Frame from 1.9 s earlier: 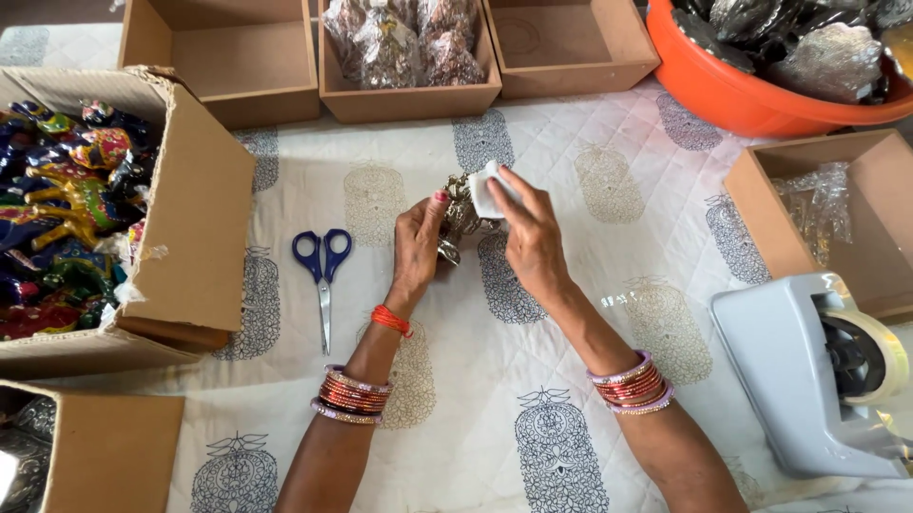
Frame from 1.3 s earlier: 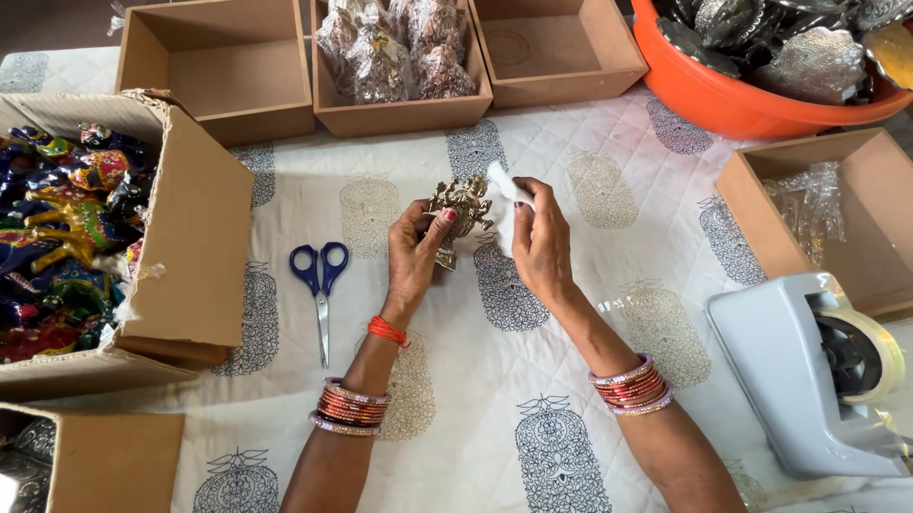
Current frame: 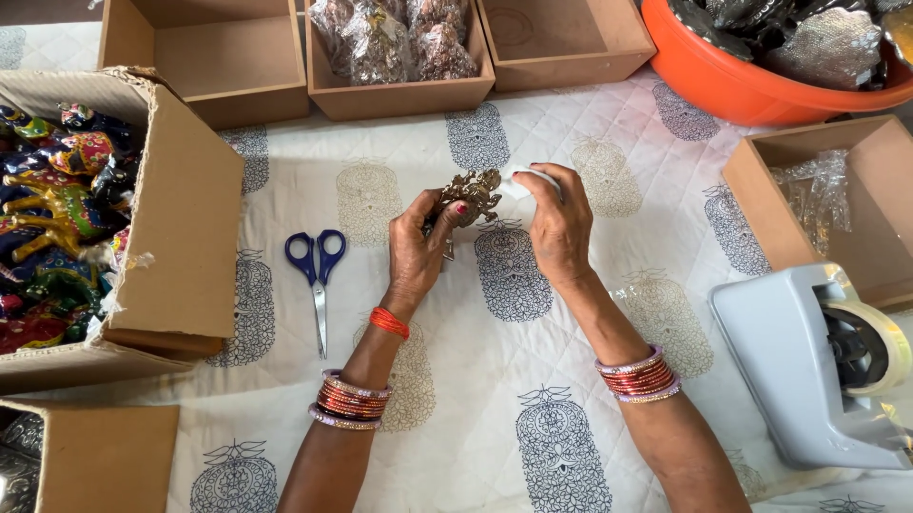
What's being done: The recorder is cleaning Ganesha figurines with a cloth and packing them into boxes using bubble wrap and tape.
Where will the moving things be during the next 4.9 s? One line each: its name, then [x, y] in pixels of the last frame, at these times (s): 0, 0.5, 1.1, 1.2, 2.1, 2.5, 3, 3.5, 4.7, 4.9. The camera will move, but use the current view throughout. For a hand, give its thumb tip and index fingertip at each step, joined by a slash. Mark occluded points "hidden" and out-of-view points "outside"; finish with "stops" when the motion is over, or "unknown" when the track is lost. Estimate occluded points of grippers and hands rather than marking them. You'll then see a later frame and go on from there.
metallic Ganesha figurine: [462, 204] [463, 203] [462, 201] [463, 202] [459, 201] [454, 198] [456, 202] [479, 230] [478, 226] [475, 224]
small white cloth: [525, 184] [510, 196] [498, 199] [501, 197] [494, 201] [486, 203] [485, 205] [501, 192] [499, 196] [488, 200]
right hand: [535, 187]/[517, 175] [512, 194]/[505, 190] [509, 200]/[505, 199] [514, 197]/[513, 195] [502, 208]/[495, 205] [492, 213]/[487, 206] [485, 223]/[477, 220] [527, 194]/[518, 189] [514, 200]/[508, 188] [510, 205]/[497, 193]

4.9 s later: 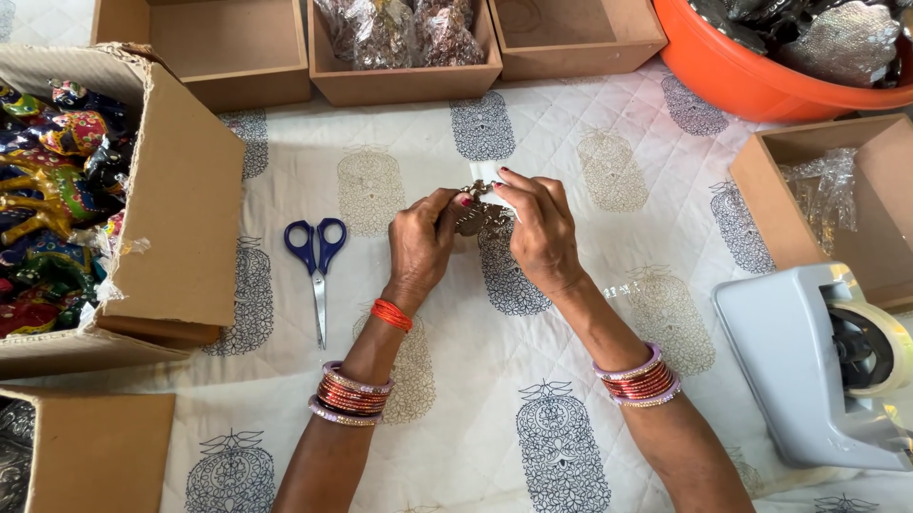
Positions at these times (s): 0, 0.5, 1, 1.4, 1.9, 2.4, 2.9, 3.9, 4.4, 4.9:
metallic Ganesha figurine: [479, 214] [476, 208] [462, 203] [472, 206] [472, 200] [466, 199] [473, 203] [466, 199] [461, 197] [456, 203]
small white cloth: [494, 190] [503, 191] [487, 198] [500, 180] [513, 167] [512, 166] [499, 178] [486, 192] [478, 190] [478, 177]
left hand: [465, 197]/[463, 197] [463, 195]/[458, 194] [456, 190]/[452, 191] [460, 193]/[458, 193] [457, 191]/[455, 193] [452, 190]/[449, 191] [458, 190]/[454, 190] [457, 197]/[456, 184] [449, 193]/[450, 184] [443, 186]/[449, 184]
right hand: [516, 195]/[503, 183] [518, 191]/[513, 183] [505, 212]/[495, 197] [512, 201]/[509, 185] [526, 189]/[524, 171] [533, 184]/[519, 175] [508, 200]/[497, 184] [484, 215]/[482, 192] [491, 215]/[479, 195] [499, 204]/[472, 182]

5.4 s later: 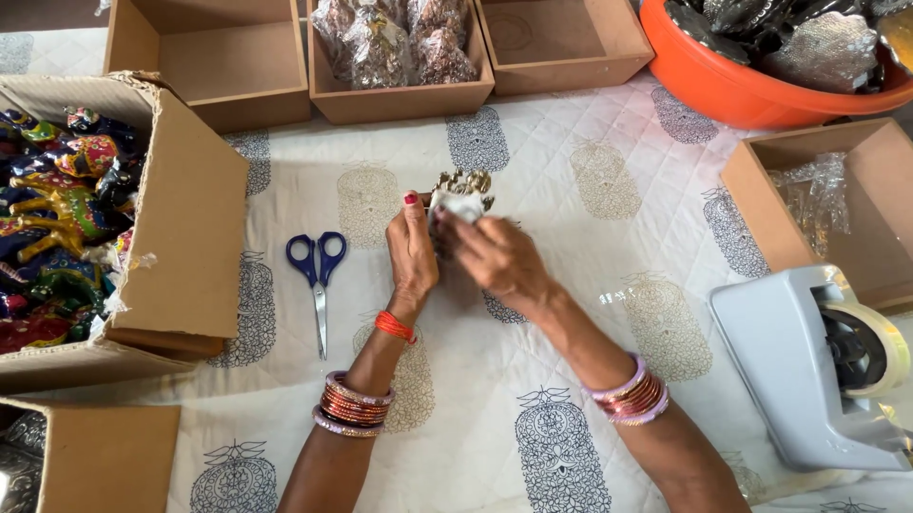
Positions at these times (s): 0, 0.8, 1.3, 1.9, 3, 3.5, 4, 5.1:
metallic Ganesha figurine: [455, 211] [447, 206] [453, 209] [463, 233] stops
small white cloth: [456, 208] [446, 216] [481, 231] [471, 201] [478, 221] [482, 212] [487, 207] [479, 207]
left hand: [408, 202]/[429, 231] [392, 194]/[429, 201] [449, 205]/[440, 187] [413, 193]/[480, 224] [431, 201]/[470, 209] [429, 200]/[474, 223] [431, 202]/[465, 215] [433, 196]/[475, 229]
right hand: [461, 239]/[446, 230] [462, 245]/[445, 234] [479, 230]/[471, 190] [488, 217]/[463, 193] [479, 236]/[468, 231] [485, 224]/[478, 218] [494, 216]/[484, 207] [486, 224]/[472, 201]

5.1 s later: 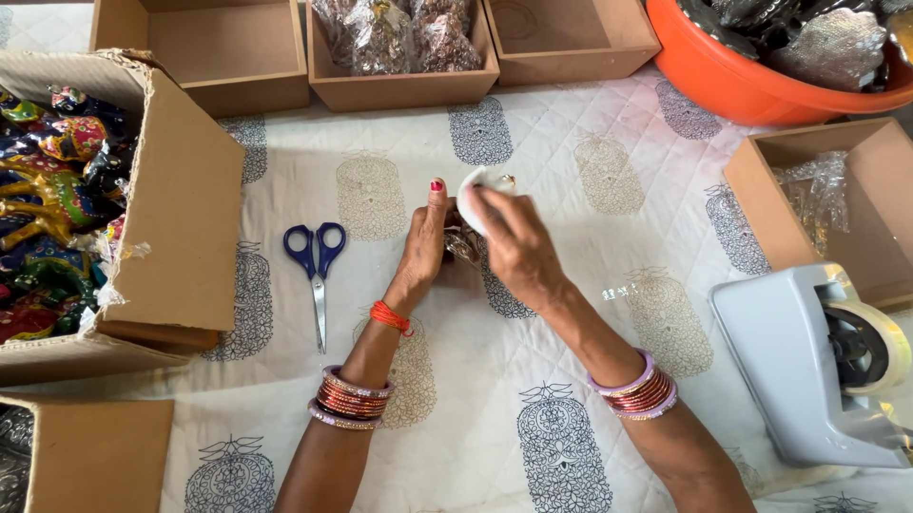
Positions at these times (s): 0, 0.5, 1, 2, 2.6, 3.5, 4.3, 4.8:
metallic Ganesha figurine: [468, 225] [464, 209] [461, 209] [455, 206] [463, 214] [475, 218] [467, 210] [469, 210]
small white cloth: [478, 198] [462, 200] [466, 199] [478, 196] [498, 192] [522, 160] [525, 184] [499, 206]
left hand: [431, 186]/[472, 220] [416, 183]/[445, 223] [412, 184]/[457, 199] [426, 184]/[461, 196] [433, 190]/[472, 204] [434, 191]/[487, 213] [403, 178]/[482, 205] [418, 184]/[482, 207]
right hand: [484, 215]/[471, 192] [475, 218]/[456, 198] [468, 220]/[455, 202] [504, 208]/[486, 184] [506, 205]/[496, 179] [540, 196]/[528, 160] [534, 198]/[527, 166] [514, 206]/[498, 198]

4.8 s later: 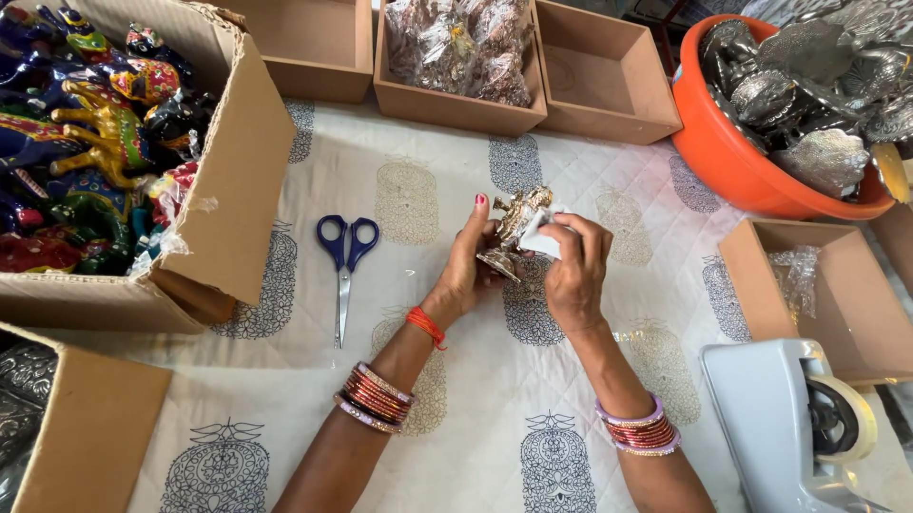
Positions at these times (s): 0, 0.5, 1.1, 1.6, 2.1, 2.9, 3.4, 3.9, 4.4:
small white cloth: [541, 234] [543, 236] [526, 244] [530, 245] [517, 243] [586, 215] [583, 226] [541, 246] [552, 240]
left hand: [477, 196]/[524, 231] [483, 201]/[523, 238] [475, 196]/[510, 228] [481, 199]/[512, 234] [470, 199]/[497, 227] [470, 196]/[520, 237] [472, 196]/[527, 244] [475, 196]/[524, 230] [478, 195]/[522, 231]
right hand: [553, 237]/[543, 226] [553, 235]/[546, 231] [534, 250]/[524, 247] [526, 252]/[527, 249] [524, 252]/[518, 246] [599, 233]/[591, 216] [586, 239]/[581, 224] [552, 257]/[542, 252] [571, 251]/[557, 236]

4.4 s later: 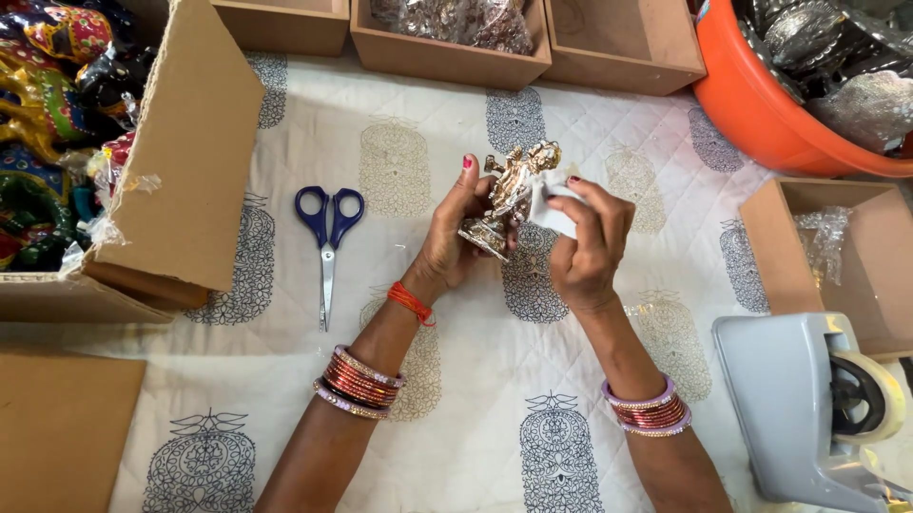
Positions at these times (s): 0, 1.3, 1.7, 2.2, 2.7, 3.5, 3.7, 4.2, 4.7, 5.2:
metallic Ganesha figurine: [509, 198] [554, 187] [531, 156] [516, 141] [516, 149] [524, 154] [521, 149] [524, 160] [515, 150] [500, 136]
small white cloth: [552, 204] [609, 198] [619, 106] [565, 117] [566, 131] [590, 113] [565, 142] [602, 110] [599, 95] [543, 126]
left hand: [467, 157]/[519, 195] [515, 170]/[549, 168] [490, 128]/[537, 154] [479, 105]/[529, 132] [476, 100]/[532, 131] [460, 104]/[526, 145] [463, 102]/[519, 148] [463, 98]/[527, 154] [490, 118]/[512, 141] [468, 110]/[503, 127]
right hand: [574, 215]/[558, 199] [624, 206]/[608, 202] [620, 129]/[609, 128] [585, 144]/[567, 150] [568, 156]/[565, 150] [597, 140]/[584, 137] [559, 186]/[552, 175] [608, 135]/[600, 128] [620, 122]/[609, 104] [554, 152]/[535, 144]

